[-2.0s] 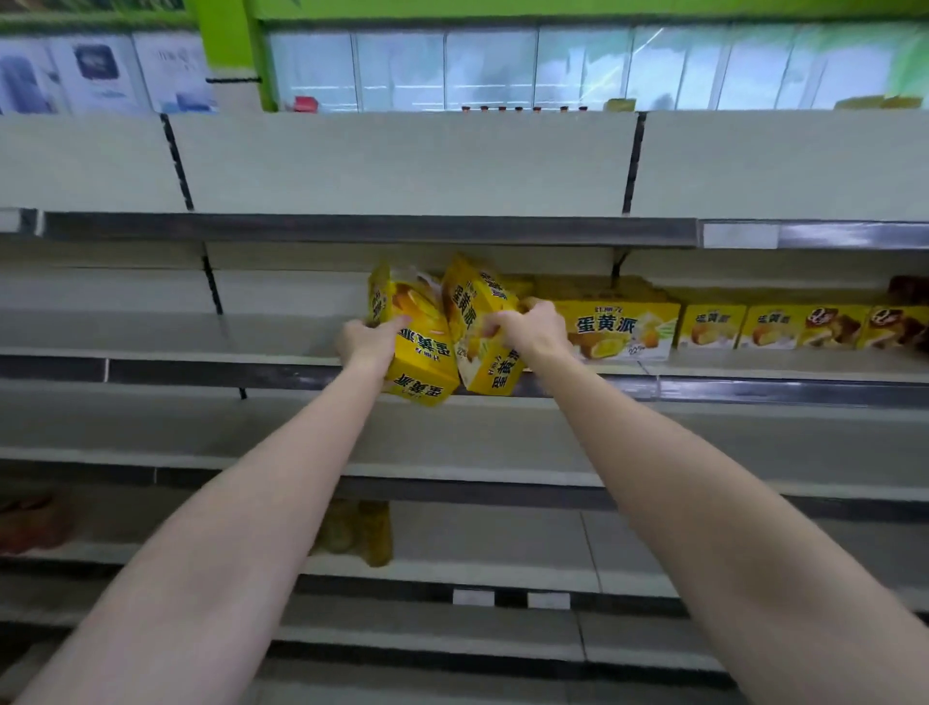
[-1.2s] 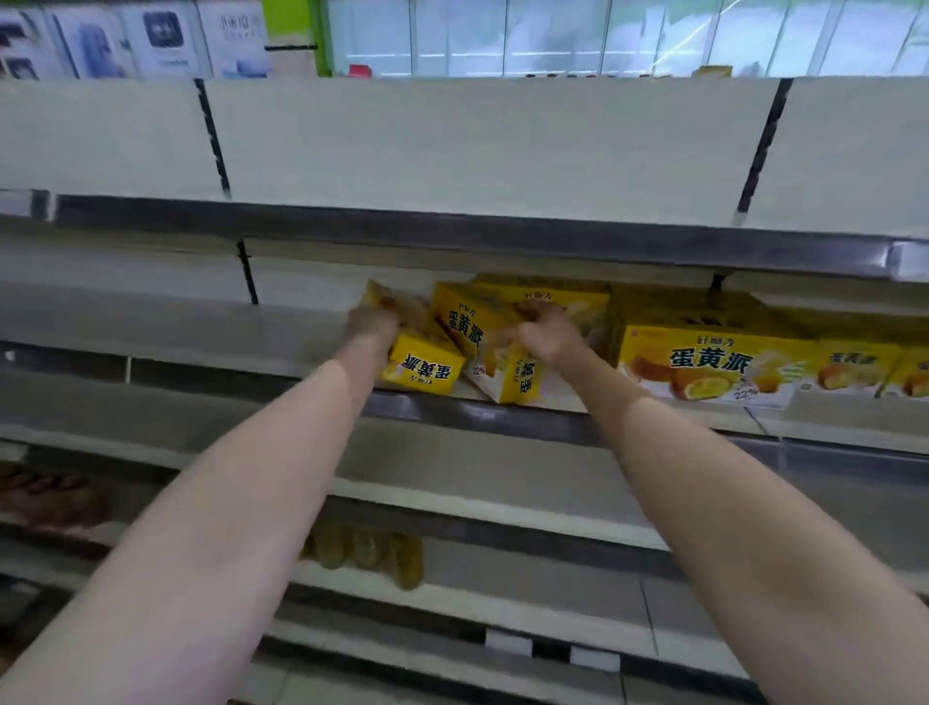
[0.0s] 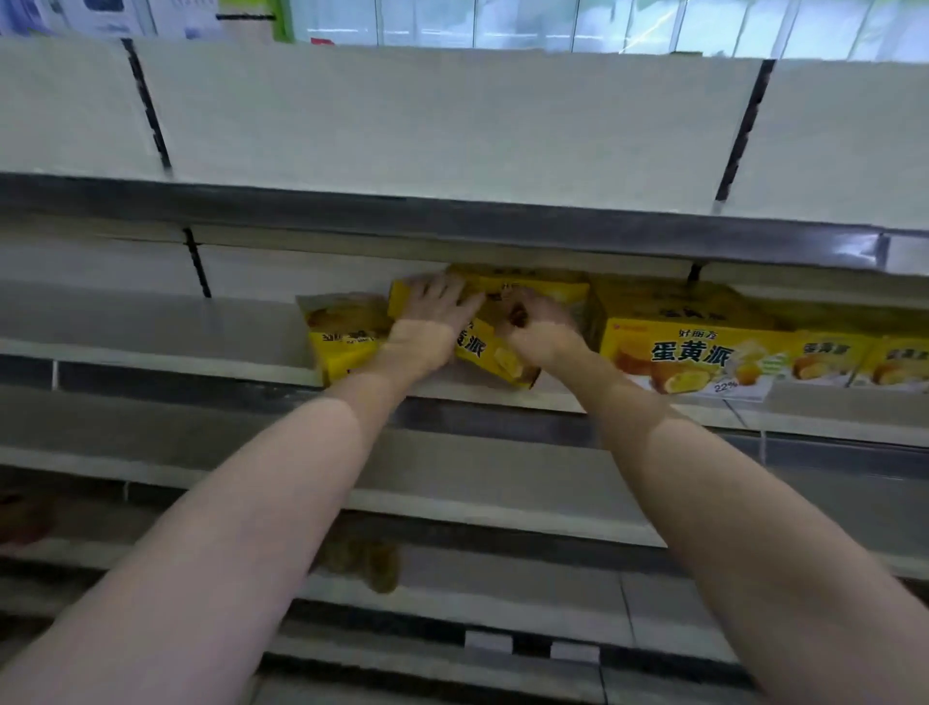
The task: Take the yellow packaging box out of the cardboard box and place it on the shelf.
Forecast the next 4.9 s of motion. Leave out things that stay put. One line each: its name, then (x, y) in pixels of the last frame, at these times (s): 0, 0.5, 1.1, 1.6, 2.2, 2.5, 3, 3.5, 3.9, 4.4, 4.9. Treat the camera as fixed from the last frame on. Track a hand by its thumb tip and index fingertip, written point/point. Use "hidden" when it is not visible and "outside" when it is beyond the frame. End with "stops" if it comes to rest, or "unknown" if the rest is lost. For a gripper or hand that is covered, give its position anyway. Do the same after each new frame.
large yellow custard pie box: (345, 337) (345, 337) (345, 337) (345, 337) (345, 337) (345, 337) (345, 337) (345, 337) (319, 363) (417, 381) (496, 354)
large yellow custard pie box: (467, 333) (480, 350) (476, 332) (488, 325) (492, 320) (514, 316) (519, 308) (502, 328) stops
left hand: (449, 345)/(472, 293) (443, 366)/(439, 317) (471, 340)/(432, 322) (453, 329)/(450, 288) (434, 308)/(447, 278) (473, 321)/(472, 285) (470, 315)/(472, 278) (417, 303)/(417, 294) (324, 338)/(330, 341) (429, 367)/(446, 339) (468, 346)/(480, 303)
right hand: (489, 324)/(500, 319) (473, 347)/(544, 313) (503, 328)/(554, 300) (538, 302)/(573, 292) (530, 325)/(518, 287) (538, 322)/(537, 294) (552, 313)/(537, 286) (455, 340)/(452, 317) (342, 412)/(363, 342) (490, 418)/(498, 343) (579, 365)/(584, 325)

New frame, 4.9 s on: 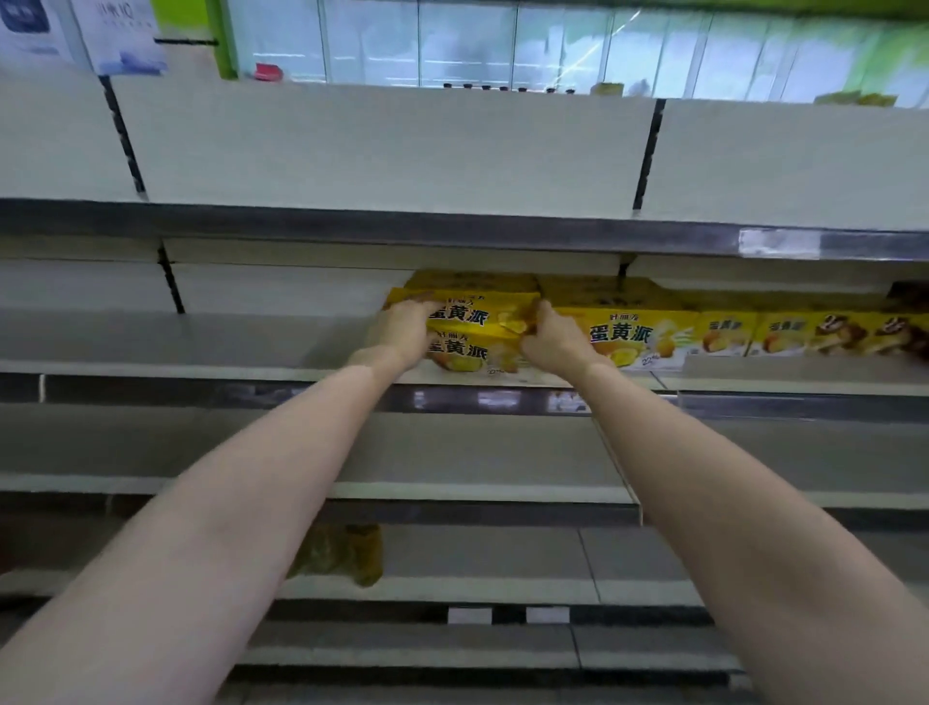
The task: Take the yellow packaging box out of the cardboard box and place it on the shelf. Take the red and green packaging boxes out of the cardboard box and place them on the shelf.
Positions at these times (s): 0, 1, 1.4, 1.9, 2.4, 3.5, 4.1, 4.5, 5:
left hand: (437, 336)/(445, 300) (440, 342)/(447, 293) (454, 346)/(455, 293) (441, 330)/(454, 302) (635, 460)/(631, 467) unknown
right hand: (529, 344)/(532, 313) (500, 333)/(498, 294) (510, 327)/(505, 293) (516, 337)/(511, 301) (696, 483)/(695, 464) unknown

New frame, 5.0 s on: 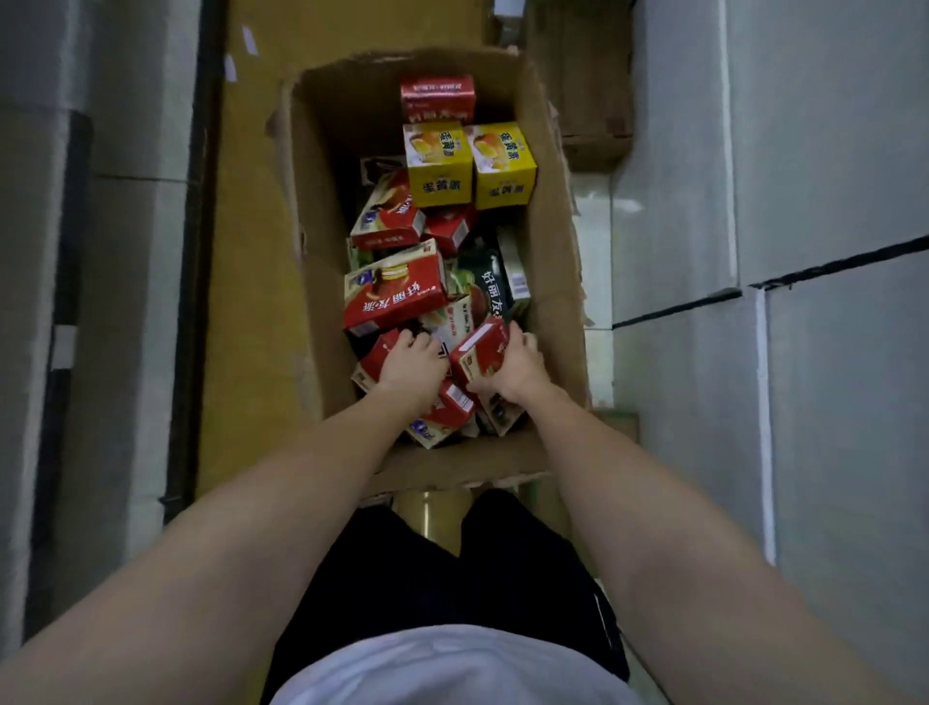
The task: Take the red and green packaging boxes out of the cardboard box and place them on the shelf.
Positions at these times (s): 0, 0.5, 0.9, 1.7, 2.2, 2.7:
red choco pie box: (415, 390) (413, 397) (404, 410) (312, 425) outside hidden
red choco pie box: (488, 371) (481, 381) (476, 394) (422, 334) outside hidden
left hand: (431, 393)/(438, 356) (437, 405)/(435, 384) (425, 419)/(419, 386) (332, 414)/(291, 393) outside unknown
right hand: (468, 387)/(515, 323) (491, 383)/(497, 342) (477, 370)/(474, 328) (333, 326)/(352, 305) outside unknown

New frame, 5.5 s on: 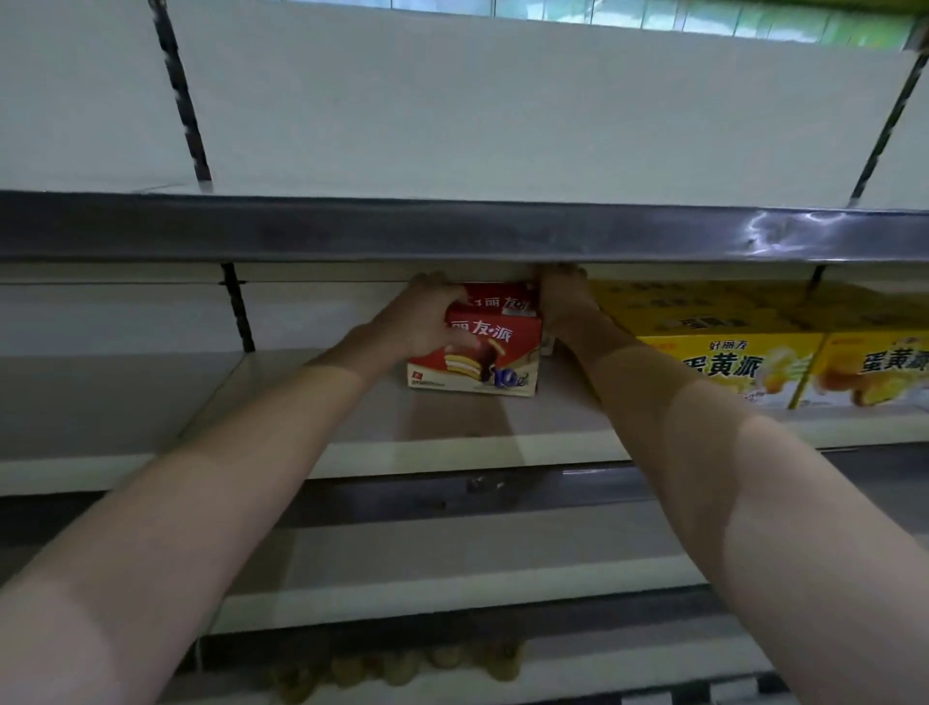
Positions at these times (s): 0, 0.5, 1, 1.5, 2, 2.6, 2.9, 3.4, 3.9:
red choco pie box: (475, 350) (495, 332) (505, 330) (503, 330) (504, 329) (512, 331) stops
left hand: (481, 347)/(470, 312) (495, 332)/(443, 277) (482, 334)/(448, 293) (481, 332)/(455, 318) (482, 338)/(472, 342) (736, 415)/(740, 428) outside outside outside

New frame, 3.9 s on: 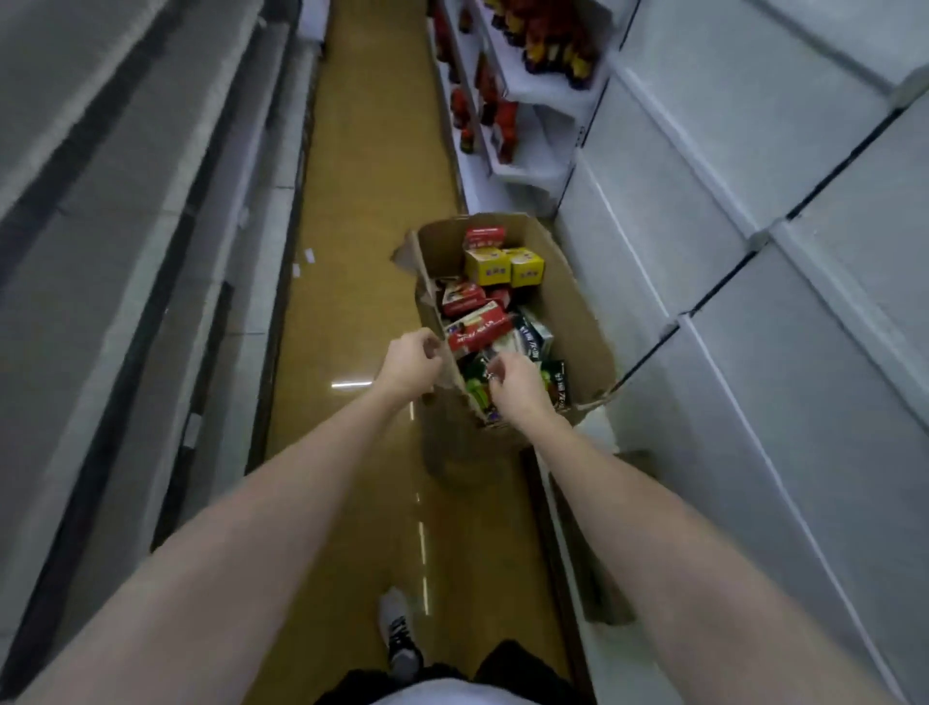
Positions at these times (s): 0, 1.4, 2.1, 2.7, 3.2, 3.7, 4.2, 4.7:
red choco pie box: (478, 329) (476, 324) (487, 321) (477, 285) (246, 421) outside hidden hidden
red choco pie box: (499, 298) (509, 275) (509, 275) (513, 276) (302, 398) outside hidden hidden
left hand: (440, 352)/(442, 346) (505, 327)/(481, 309) (509, 323)/(495, 302) (487, 305)/(477, 288) (279, 437)/(256, 430) outside unknown
right hand: (493, 377)/(489, 370) (503, 292)/(509, 296) (507, 284)/(509, 293) (517, 289)/(528, 280) (323, 397)/(312, 389) outside unknown

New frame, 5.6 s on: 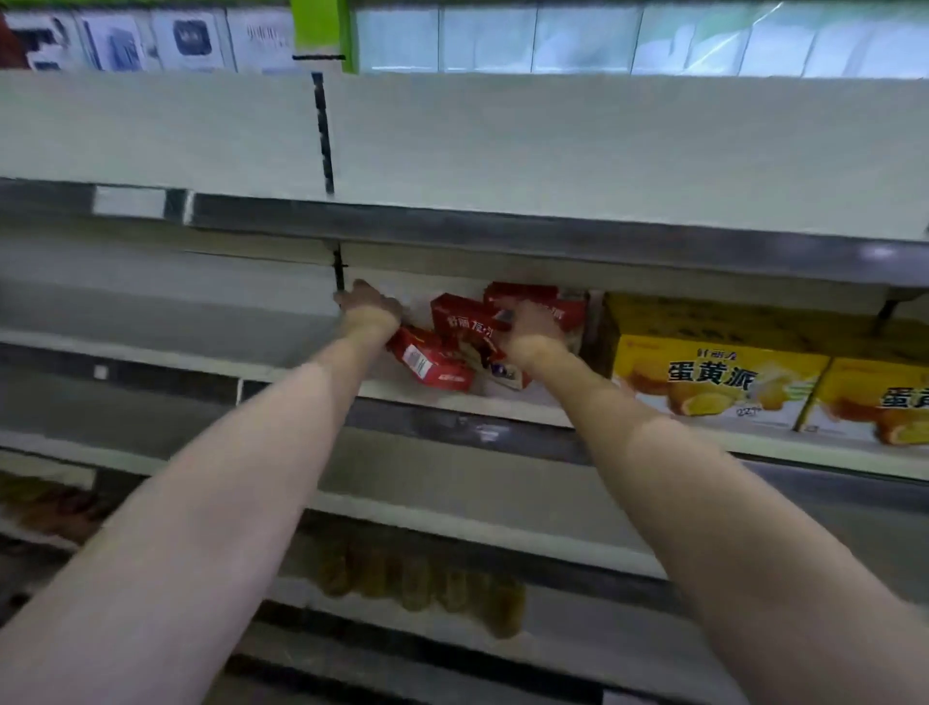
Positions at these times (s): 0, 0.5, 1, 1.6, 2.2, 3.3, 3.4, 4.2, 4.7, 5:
red choco pie box: (425, 356) (433, 357) (450, 361) (439, 327) (421, 340) (483, 343) (505, 344) (527, 339) stops
red choco pie box: (480, 340) (492, 330) (513, 329) (503, 303) stops
left hand: (385, 278)/(371, 281) (406, 323)/(378, 323) (429, 332)/(415, 338) (402, 321)/(402, 320) (356, 326)/(363, 329) (463, 342)/(441, 319) (493, 343)/(460, 317) (513, 361)/(501, 316) (499, 352)/(508, 326) (498, 354)/(502, 335)
right hand: (491, 332)/(495, 308) (542, 321)/(539, 308) (552, 314)/(554, 291) (474, 322)/(488, 322) (470, 293)/(472, 317) (511, 359)/(551, 325) (534, 357)/(576, 329) (558, 327)/(585, 309) (563, 316)/(569, 313) (553, 327)/(565, 332)

